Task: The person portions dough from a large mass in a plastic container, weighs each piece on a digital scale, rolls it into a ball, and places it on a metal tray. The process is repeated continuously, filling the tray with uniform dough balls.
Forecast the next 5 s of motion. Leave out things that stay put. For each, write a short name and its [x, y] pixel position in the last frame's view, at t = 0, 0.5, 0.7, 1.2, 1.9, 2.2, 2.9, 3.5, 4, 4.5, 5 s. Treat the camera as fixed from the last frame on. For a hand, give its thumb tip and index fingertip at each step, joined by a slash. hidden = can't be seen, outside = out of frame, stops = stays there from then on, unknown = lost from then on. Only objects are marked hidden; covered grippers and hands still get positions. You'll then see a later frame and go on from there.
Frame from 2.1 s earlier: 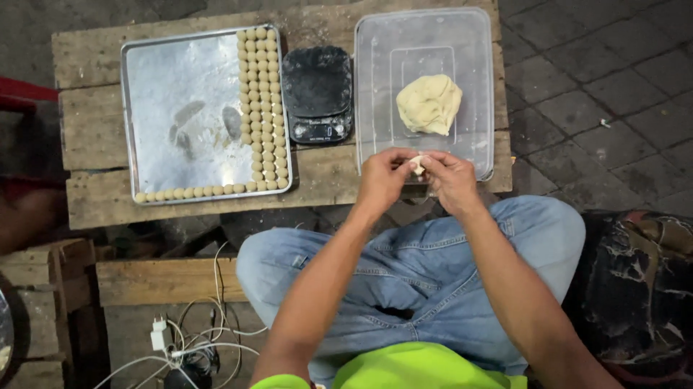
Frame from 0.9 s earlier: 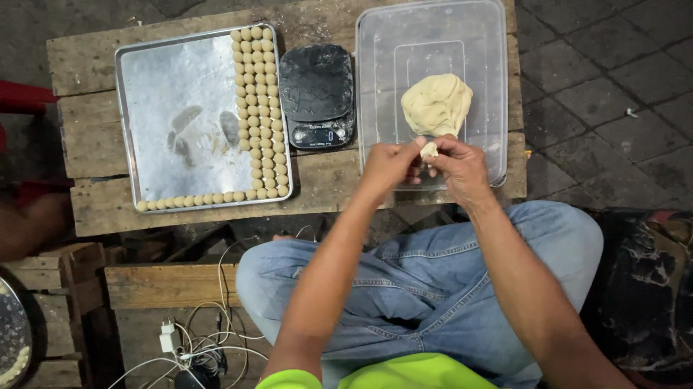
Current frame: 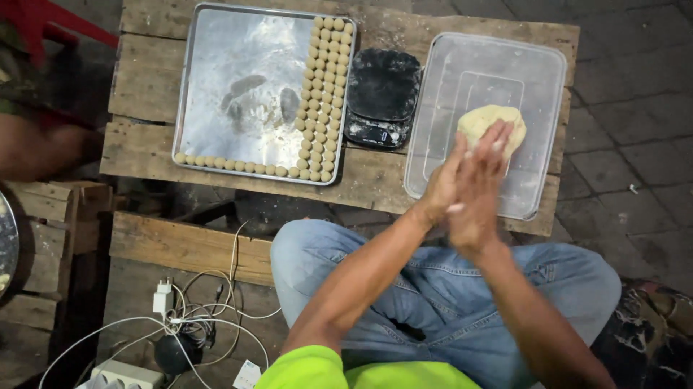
small dough ball: hidden hidden hidden [420, 154] hidden hidden [297, 135] stops
small dough ball: hidden hidden hidden hidden hidden hidden hidden hidden [487, 191] [455, 158] [378, 86]
left hand: [473, 149]/[486, 138] [479, 151]/[498, 152] [457, 141]/[481, 143] [433, 162]/[434, 144] [285, 141]/[294, 129] [282, 135]/[290, 128] [443, 210]/[450, 172] [446, 193]/[451, 175] [447, 195]/[450, 175] [451, 163]/[455, 157] [426, 157]/[418, 143]
right hand: [470, 168]/[485, 128] [455, 169]/[474, 113] [426, 194]/[449, 135] [528, 209]/[555, 175] [516, 215]/[521, 200] [519, 213]/[521, 200] [487, 168]/[517, 154] [495, 171]/[504, 163] [481, 199]/[491, 187] [515, 190]/[489, 185] [504, 200]/[493, 199]

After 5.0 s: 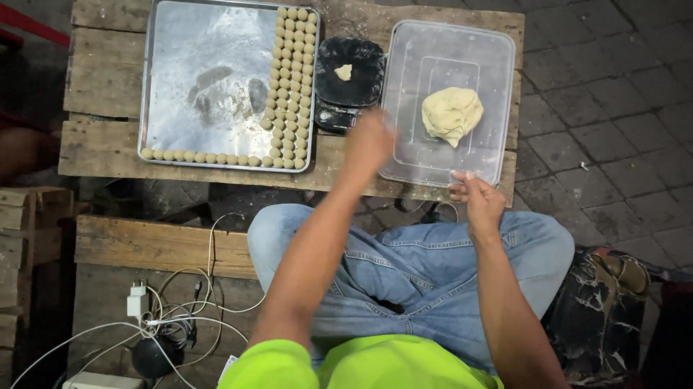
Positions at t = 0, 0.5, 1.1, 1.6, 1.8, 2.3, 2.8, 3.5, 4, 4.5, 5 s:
small dough ball: [343, 72] [343, 72] [343, 72] [343, 72] [343, 72] [343, 72] [343, 72] [382, 77] [439, 114] [440, 125] [441, 109]
tiny pinch of dough: hidden hidden hidden [402, 103] [359, 75] hidden hidden hidden hidden hidden hidden
left hand: [393, 136]/[384, 124] [426, 175]/[423, 175] [425, 169]/[424, 172] [433, 169]/[432, 171] [435, 173]/[436, 163] [436, 177]/[439, 162] [360, 115]/[368, 117] [389, 90]/[387, 80] [440, 114]/[436, 103] [440, 113]/[438, 124] [449, 104]/[443, 103]
right hand: [467, 173]/[458, 173] [452, 143]/[468, 137] [457, 137]/[467, 133] [405, 106]/[406, 100] [362, 75]/[362, 74] [355, 64]/[353, 61] [428, 170]/[430, 167] [432, 125]/[435, 111] [448, 115]/[451, 109] [442, 127]/[444, 117] [448, 112]/[449, 104]

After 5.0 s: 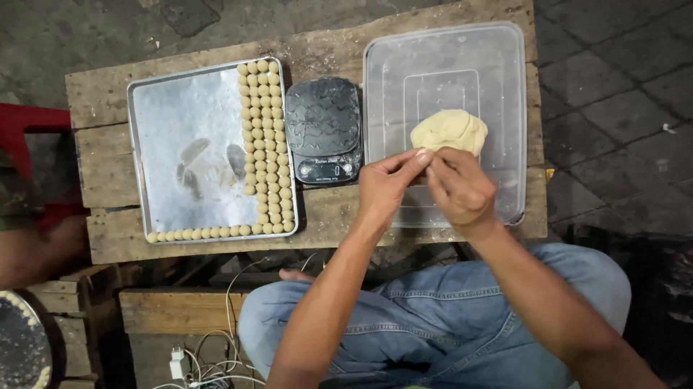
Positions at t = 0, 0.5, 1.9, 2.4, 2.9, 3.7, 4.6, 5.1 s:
small dough ball: [424, 155] [433, 168] hidden hidden hidden hidden hidden hidden
left hand: [428, 154]/[424, 148] [424, 162]/[426, 162] [405, 194]/[432, 154] [384, 160]/[440, 134] [429, 190]/[451, 171] [406, 198]/[408, 184] [245, 188]/[249, 189] [251, 196]/[247, 186]
right hand: [428, 163]/[428, 155] [440, 168]/[439, 161] [416, 215]/[413, 152] [411, 210]/[406, 170] [448, 145]/[420, 132] [447, 214]/[467, 167] [444, 267]/[441, 258] [448, 266]/[444, 261]

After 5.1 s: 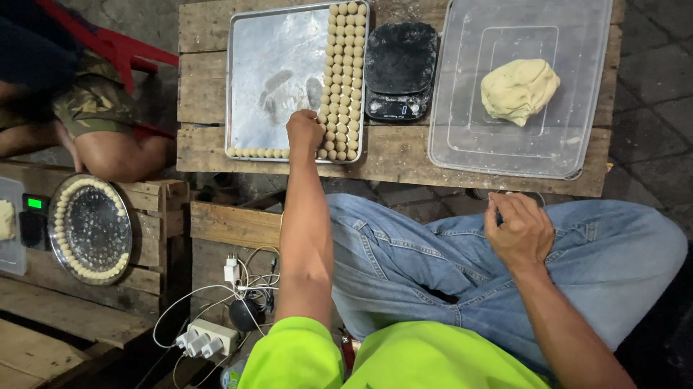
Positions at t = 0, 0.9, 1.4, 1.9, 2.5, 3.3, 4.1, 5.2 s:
large dough mass: [520, 91] [520, 91] [510, 53] [506, 70] [501, 94] hidden [501, 75] [541, 74]
left hand: [317, 128]/[314, 119] [482, 176]/[470, 132] [515, 189]/[484, 130] [517, 185]/[484, 127] [501, 181]/[484, 135] [503, 195]/[483, 126] [496, 192]/[481, 138] [500, 199]/[482, 131]
right hand: [495, 202]/[493, 196] [496, 140]/[515, 111] [483, 43]/[498, 36] unknown

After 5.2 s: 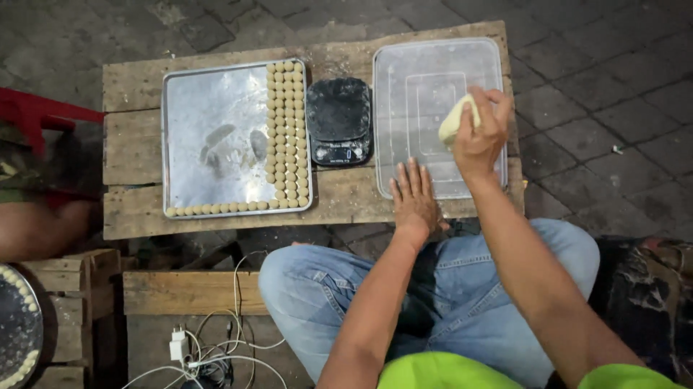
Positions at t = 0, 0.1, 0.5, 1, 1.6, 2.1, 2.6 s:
large dough mass: [463, 119] [469, 125] [461, 122] [457, 124] [441, 103] [434, 87] [424, 130]
right hand: [467, 106]/[470, 88] [482, 109]/[479, 93] [432, 141]/[477, 96] [440, 123]/[484, 105] [419, 99]/[430, 80] [435, 70]/[432, 54] [411, 155]/[418, 138]

